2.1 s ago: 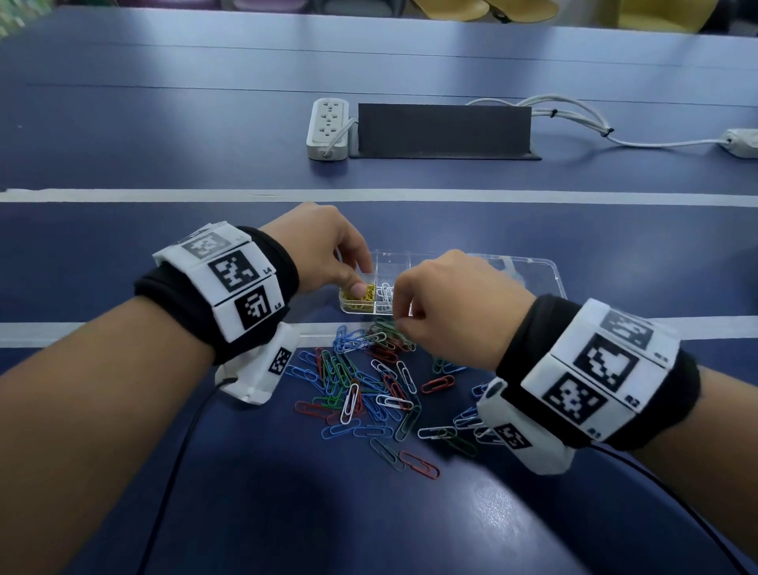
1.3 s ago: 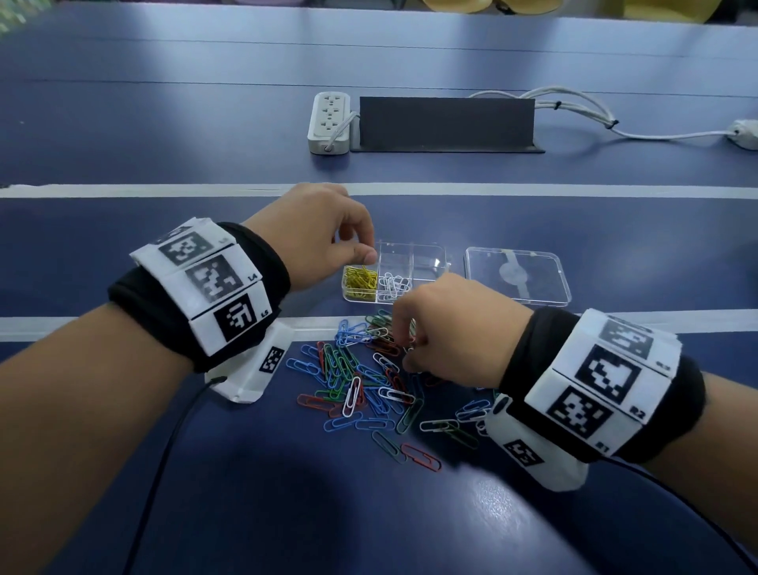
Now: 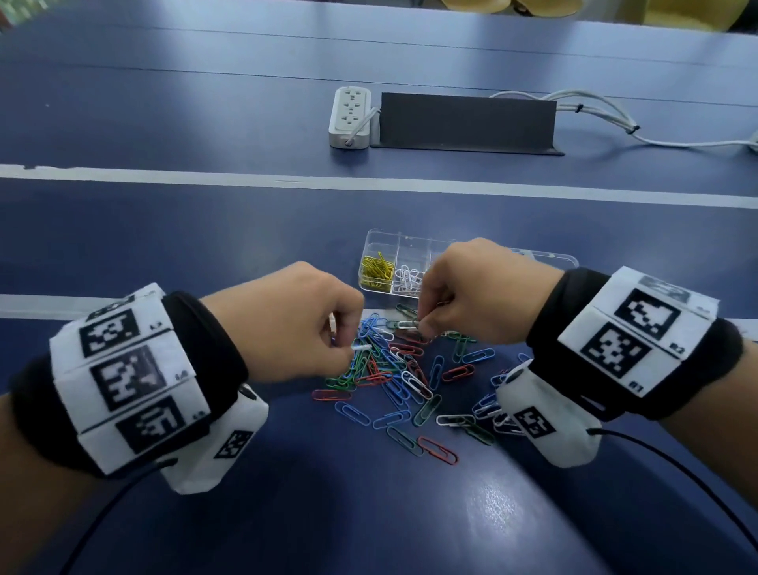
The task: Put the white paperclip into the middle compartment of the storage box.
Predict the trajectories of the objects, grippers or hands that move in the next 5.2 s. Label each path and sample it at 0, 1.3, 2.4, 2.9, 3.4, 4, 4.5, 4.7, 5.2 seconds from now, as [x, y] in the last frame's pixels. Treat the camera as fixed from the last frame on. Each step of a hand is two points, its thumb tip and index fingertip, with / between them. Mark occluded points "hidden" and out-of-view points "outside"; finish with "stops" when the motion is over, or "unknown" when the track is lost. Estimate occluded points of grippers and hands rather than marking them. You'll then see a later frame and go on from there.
white paperclip: [454, 421] [454, 421] [454, 421] [454, 421] [454, 421] [484, 387] [509, 358] [510, 362] [513, 373]
left hand: [354, 353]/[341, 351] [388, 333]/[378, 327] [420, 237]/[433, 251] [404, 246]/[442, 243] [396, 344]/[403, 350] [409, 349]/[411, 357] [407, 362]/[393, 366] [413, 356]/[403, 354] [446, 355]/[454, 378]
right hand: [408, 326]/[413, 325] [410, 296]/[420, 305] [440, 228]/[416, 221] [443, 260]/[432, 244] [423, 320]/[403, 329] [441, 409]/[452, 405] [506, 363]/[486, 365] [522, 384]/[504, 395] [503, 383]/[472, 382]

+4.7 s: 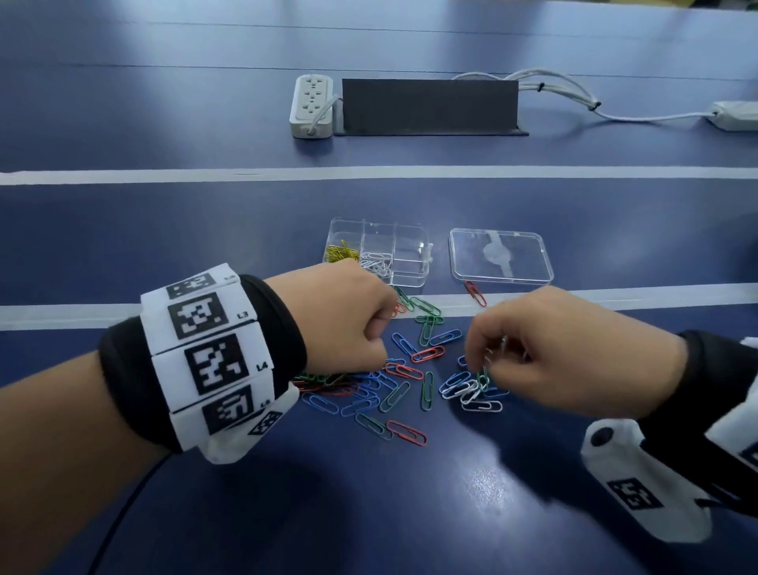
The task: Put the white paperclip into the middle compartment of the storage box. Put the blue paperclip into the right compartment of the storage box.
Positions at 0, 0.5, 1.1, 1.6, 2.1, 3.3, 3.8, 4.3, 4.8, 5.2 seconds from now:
white paperclip: [475, 341] [478, 351] [496, 376] [495, 392] [482, 379] hidden hidden hidden hidden hidden
white paperclip: [482, 405] [482, 405] [480, 411] [472, 397] [468, 379] hidden hidden hidden hidden hidden
left hand: [378, 341]/[366, 339] [410, 338]/[419, 360] [459, 348]/[465, 347] [433, 347]/[427, 340] [383, 229]/[395, 241] [352, 244]/[358, 234] [368, 254]/[384, 250] [373, 263]/[376, 264] [372, 309]/[363, 312] [313, 315]/[321, 316]
right hand: [485, 360]/[468, 373] [467, 362]/[437, 363] [456, 389]/[445, 385] [464, 386]/[442, 383] [467, 386]/[436, 376] [394, 213]/[356, 229] [399, 227]/[374, 244] [383, 249]/[367, 250] [444, 307]/[423, 305] [451, 307]/[415, 320]

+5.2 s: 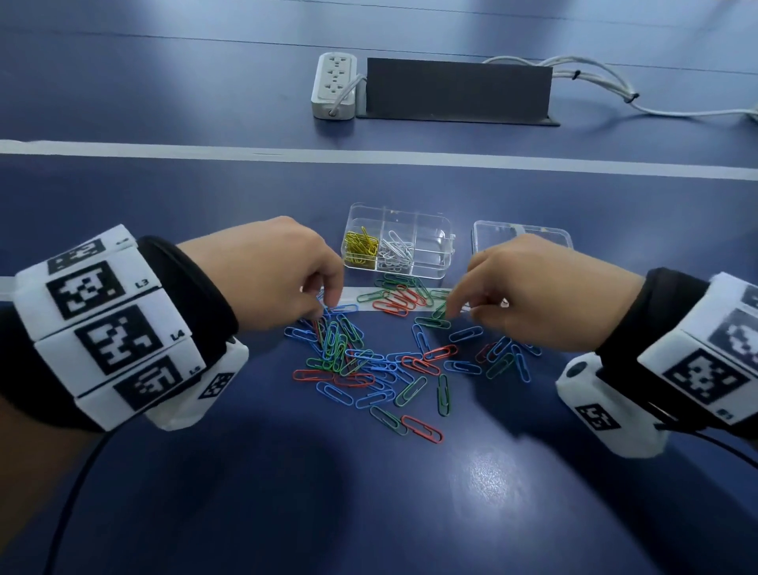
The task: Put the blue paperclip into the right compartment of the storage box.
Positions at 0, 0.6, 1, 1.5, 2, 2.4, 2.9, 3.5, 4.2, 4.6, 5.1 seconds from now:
left hand: [331, 303]/[338, 304] [304, 302]/[310, 309] [327, 298]/[309, 296] [300, 260]/[317, 259] [349, 239]/[370, 240] [434, 237]/[441, 195] [429, 220]/[453, 185] [444, 222]/[460, 199] [480, 365]/[484, 362] [503, 338]/[521, 338] [535, 341]/[547, 346]
right hand: [474, 303]/[434, 314] [459, 327]/[422, 324] [367, 304]/[374, 311] [329, 288]/[318, 284] [394, 230]/[378, 240] [437, 223]/[420, 231] [453, 217]/[424, 208] [484, 239]/[458, 241] [507, 334]/[502, 343] [520, 345]/[517, 346] [542, 348]/[554, 341]

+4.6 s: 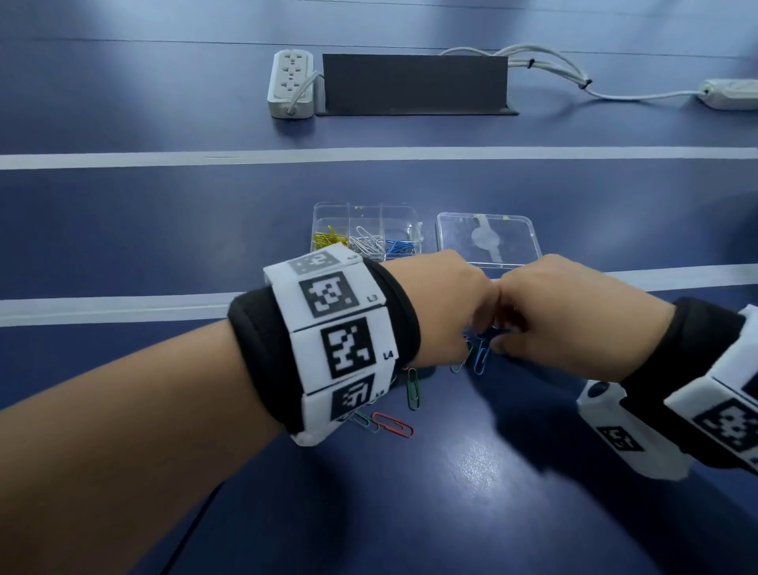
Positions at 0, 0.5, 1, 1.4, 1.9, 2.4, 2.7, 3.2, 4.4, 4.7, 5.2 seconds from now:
bunch of blue paperclips: hidden hidden hidden hidden hidden hidden hidden hidden [362, 311] [379, 312] [373, 344]
left hand: [467, 328]/[485, 326] [500, 328]/[513, 332] [450, 281]/[454, 287] [390, 217]/[409, 205] [394, 208]/[432, 187] [373, 286]/[375, 289] [351, 369]/[348, 339] [322, 336]/[331, 342] [320, 360]/[318, 340] [306, 344]/[298, 348] [305, 355]/[305, 364]
right hand: [486, 333]/[482, 334] [507, 334]/[517, 327] [478, 245]/[447, 255] [414, 218]/[400, 210] [445, 219]/[417, 195] [390, 327]/[361, 334] [383, 329]/[382, 324] [374, 310]/[371, 317] [352, 318]/[316, 319] [347, 305]/[332, 316] [345, 372]/[345, 363]

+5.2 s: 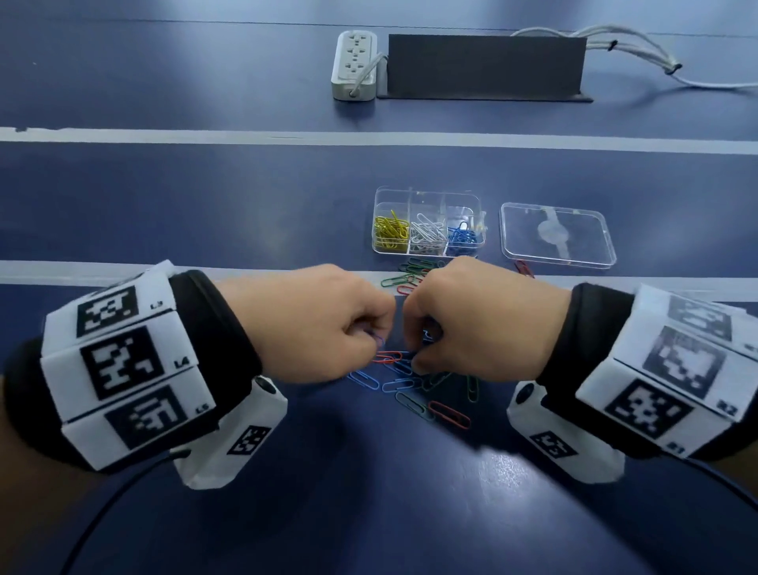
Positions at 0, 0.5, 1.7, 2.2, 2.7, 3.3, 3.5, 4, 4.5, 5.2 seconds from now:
blue paperclip: [434, 338] [434, 338] [434, 338] [434, 338] [434, 338] [434, 338] [434, 338] [418, 338] hidden hidden
bunch of blue paperclips: [429, 333] hidden [463, 233] stops
left hand: [369, 337]/[368, 346] [362, 363]/[345, 366] [471, 207]/[483, 198] [436, 215]/[442, 210] [426, 239]/[432, 230] [419, 247]/[426, 239] [382, 250]/[386, 248] [335, 319]/[329, 293] [299, 307]/[310, 310] [296, 305]/[327, 296]
right hand: [403, 357]/[403, 349] [437, 265]/[448, 280] [495, 190]/[459, 163] [496, 201]/[451, 214] [488, 202]/[445, 215] [474, 197]/[443, 204] [470, 216]/[441, 224] [414, 342]/[406, 347] [374, 282]/[367, 295] [374, 318]/[377, 311]

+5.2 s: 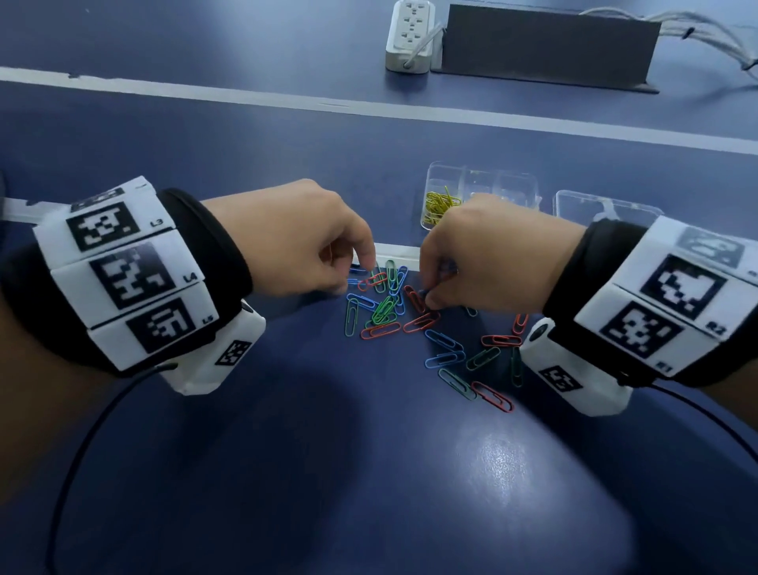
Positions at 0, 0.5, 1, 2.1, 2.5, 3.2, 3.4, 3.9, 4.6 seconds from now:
blue paperclip: [362, 301] [362, 301] [362, 301] [357, 291] [362, 301] [358, 303] [352, 300] [339, 294] [322, 287]
left hand: [346, 274]/[376, 268] [324, 241]/[361, 250] [357, 276]/[350, 279] [353, 269]/[367, 277] [360, 288]/[360, 289] [367, 280]/[358, 283] [365, 286]/[360, 285] [356, 285]/[354, 292] [326, 283]/[333, 277]
right hand: [421, 294]/[423, 288] [421, 244]/[398, 257] [403, 271]/[418, 278] [437, 318]/[421, 314] [430, 373]/[417, 353] [509, 177]/[483, 187] [518, 166]/[503, 170] [500, 174]/[492, 167] [409, 282]/[400, 284]

